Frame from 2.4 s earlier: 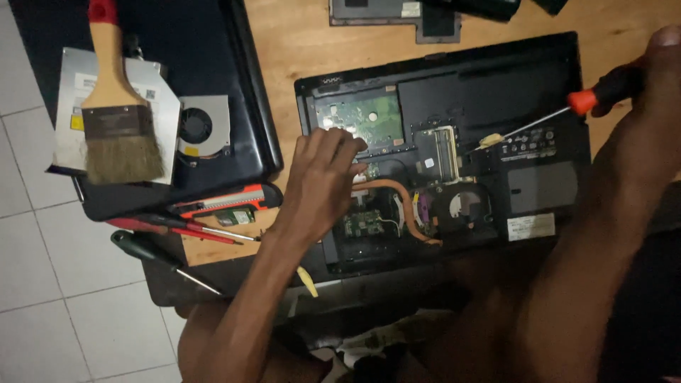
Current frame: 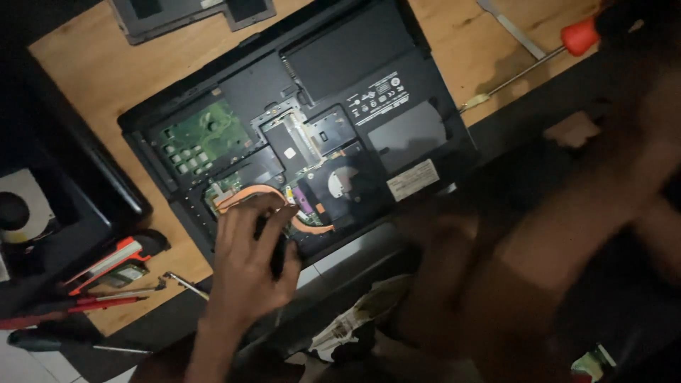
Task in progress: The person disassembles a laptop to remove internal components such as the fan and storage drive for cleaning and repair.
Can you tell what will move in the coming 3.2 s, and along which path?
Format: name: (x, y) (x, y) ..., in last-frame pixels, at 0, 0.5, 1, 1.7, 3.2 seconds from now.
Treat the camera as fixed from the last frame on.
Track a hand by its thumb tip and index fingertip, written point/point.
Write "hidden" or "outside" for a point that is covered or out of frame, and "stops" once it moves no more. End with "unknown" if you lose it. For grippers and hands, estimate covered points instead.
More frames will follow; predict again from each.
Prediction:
black laptop with exposed internals: (300, 136) (300, 136) (300, 136) (314, 147) (331, 131)
left hand: (290, 246)/(294, 208) (285, 243)/(290, 211) (289, 238)/(294, 212) (218, 201)/(165, 166) (189, 156)/(153, 143)

